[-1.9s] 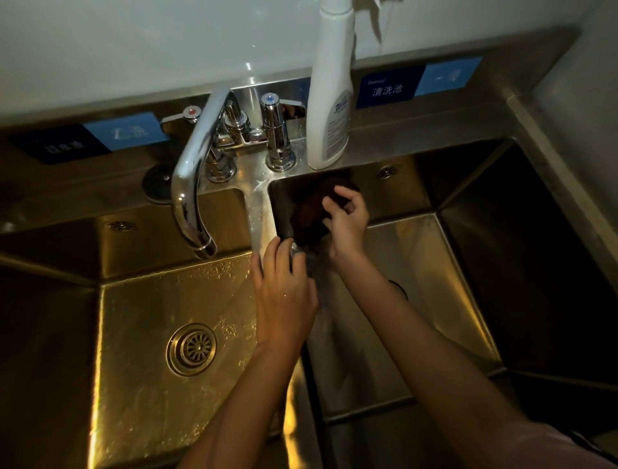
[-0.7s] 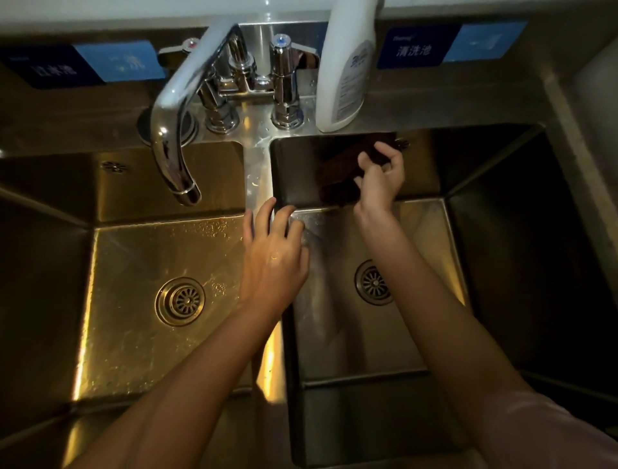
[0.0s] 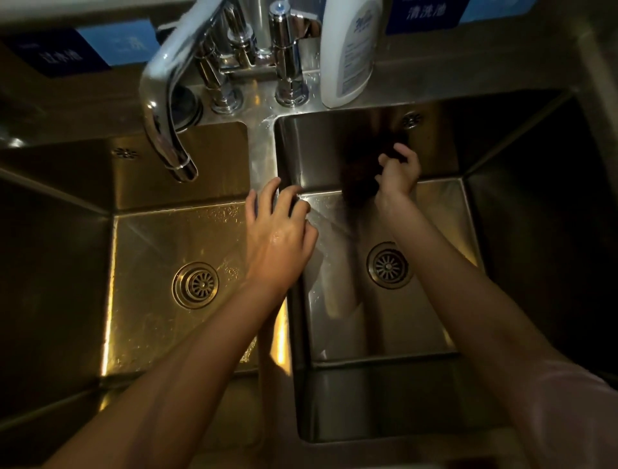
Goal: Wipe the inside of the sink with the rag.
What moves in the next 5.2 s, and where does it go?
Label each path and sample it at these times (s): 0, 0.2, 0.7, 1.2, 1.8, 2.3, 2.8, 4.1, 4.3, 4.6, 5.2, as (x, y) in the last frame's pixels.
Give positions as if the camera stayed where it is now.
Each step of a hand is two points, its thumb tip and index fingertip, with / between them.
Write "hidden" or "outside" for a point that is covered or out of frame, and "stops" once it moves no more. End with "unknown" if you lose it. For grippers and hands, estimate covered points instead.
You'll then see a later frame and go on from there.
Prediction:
dark maroon rag: (371, 175) (399, 132) (386, 189) (430, 128) (407, 190) (457, 130) (435, 187) (449, 181) (497, 141) (482, 159) (439, 197)
right hand: (382, 166)/(392, 147) (401, 123)/(420, 103) (389, 188)/(396, 174) (425, 120)/(447, 96) (408, 187)/(416, 173) (460, 121)/(481, 99) (443, 181)/(450, 163) (465, 171)/(475, 153) (499, 134)/(518, 115) (483, 147)/(496, 132) (446, 185)/(464, 177)

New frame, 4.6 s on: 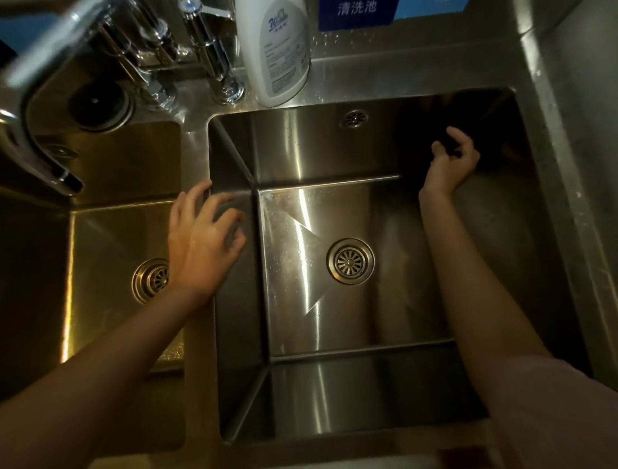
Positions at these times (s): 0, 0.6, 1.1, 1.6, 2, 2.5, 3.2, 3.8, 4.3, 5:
dark maroon rag: (431, 158) (399, 193) (324, 204) (269, 214) (284, 272) (300, 254) (292, 308) (303, 322) (304, 241) (382, 211)
left hand: (237, 233)/(236, 223) (240, 229)/(236, 222) (240, 227)/(236, 218) (239, 223)/(238, 218) (242, 225)/(237, 217) (241, 224)/(235, 214) (241, 226)/(235, 216) (243, 226)/(238, 219) (258, 242)/(257, 221) (271, 228)/(277, 215)
right hand: (432, 146)/(443, 131) (405, 181)/(424, 173) (322, 200)/(333, 185) (266, 216)/(272, 193) (292, 282)/(285, 261) (309, 253)/(304, 232) (298, 313)/(284, 293) (311, 324)/(296, 303) (304, 242)/(320, 215) (388, 209)/(412, 214)

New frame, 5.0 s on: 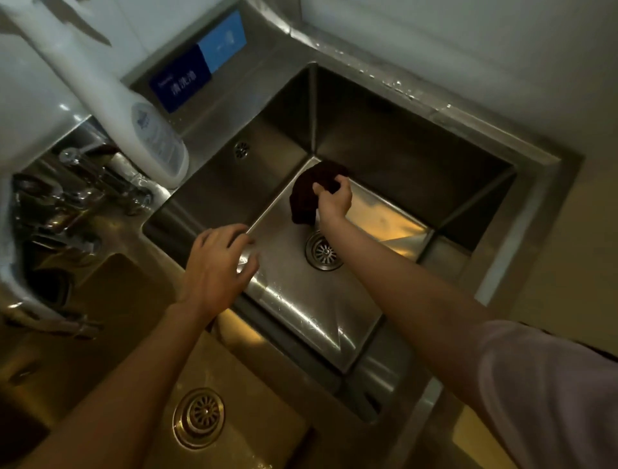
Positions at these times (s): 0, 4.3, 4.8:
dark maroon rag: (313, 191) (343, 127) (334, 158)
right hand: (315, 185)/(331, 176) (353, 119)/(370, 121) (341, 158)/(352, 153)

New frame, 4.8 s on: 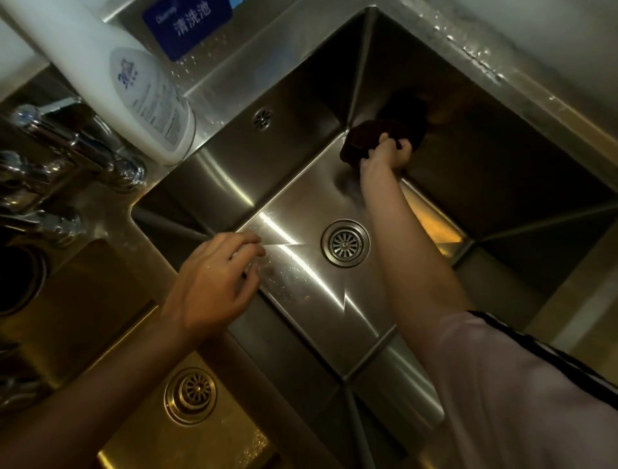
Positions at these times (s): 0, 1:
dark maroon rag: (375, 141) (356, 100)
right hand: (384, 143)/(398, 137) (358, 108)/(371, 90)

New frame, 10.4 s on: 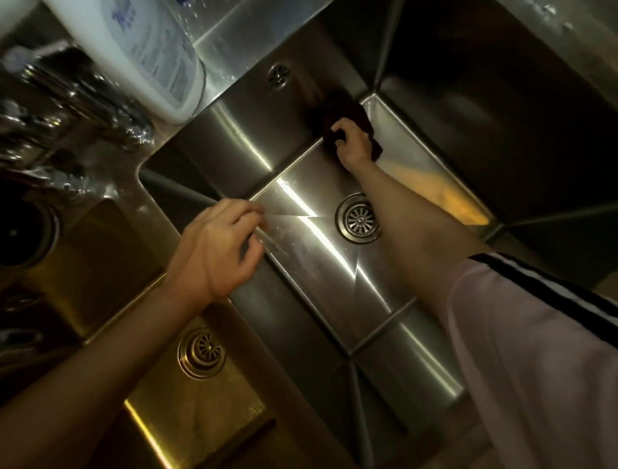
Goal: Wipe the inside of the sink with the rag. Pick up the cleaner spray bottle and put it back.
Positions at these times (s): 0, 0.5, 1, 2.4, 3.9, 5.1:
dark maroon rag: (353, 137) (280, 203) (279, 247) (369, 453) (516, 106) (481, 107)
white cleaner spray bottle: (135, 44) (135, 44) (135, 44) (135, 44) (135, 44) outside
left hand: (258, 235)/(262, 224) (255, 233)/(261, 209) (255, 238)/(262, 197) (204, 454)/(181, 378) (232, 68)/(51, 8) outside
right hand: (342, 144)/(333, 133) (265, 210)/(253, 204) (286, 257)/(270, 250) (409, 466)/(386, 411) (555, 43)/outside (514, 63)/(488, 15)

